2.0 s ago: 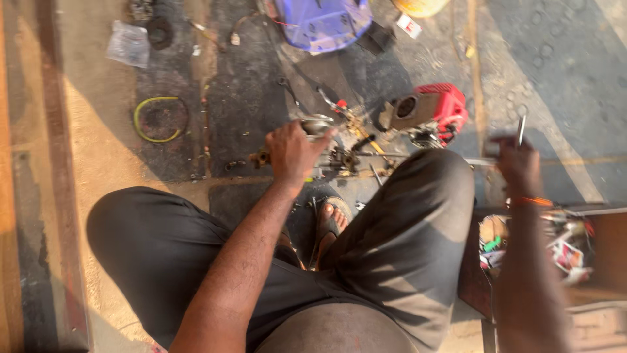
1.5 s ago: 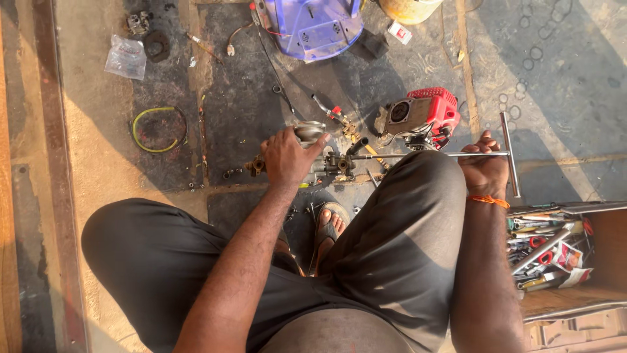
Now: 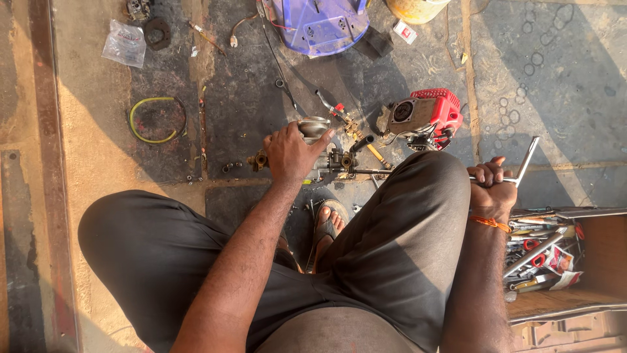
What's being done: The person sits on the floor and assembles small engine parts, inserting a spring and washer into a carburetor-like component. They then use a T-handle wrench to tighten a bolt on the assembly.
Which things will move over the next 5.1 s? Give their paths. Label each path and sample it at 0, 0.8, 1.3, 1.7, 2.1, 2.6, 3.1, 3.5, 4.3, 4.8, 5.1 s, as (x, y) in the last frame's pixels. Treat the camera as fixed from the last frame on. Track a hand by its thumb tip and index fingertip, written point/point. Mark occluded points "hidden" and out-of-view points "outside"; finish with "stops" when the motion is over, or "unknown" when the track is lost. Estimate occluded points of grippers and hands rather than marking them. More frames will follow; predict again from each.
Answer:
steel T-handle socket wrench: (472, 178) (474, 180) (474, 186) (479, 185) (471, 173) (500, 199) hidden hidden hidden hidden hidden
left hand: (335, 130)/(297, 124) (335, 130)/(296, 122) (337, 129)/(300, 123) (336, 130)/(299, 123) (334, 128)/(297, 126) (336, 128)/(297, 126) (335, 125)/(300, 115) (306, 98)/(285, 83) (286, 118)/(265, 108) stops
right hand: (508, 161)/(505, 151) (504, 187)/(485, 167) (492, 172)/(482, 163) (494, 152)/(485, 148) (506, 141)/(497, 134) (502, 182)/(495, 178) (453, 176)/(443, 180) (562, 153)/(553, 152) (352, 143)/(351, 146) stops

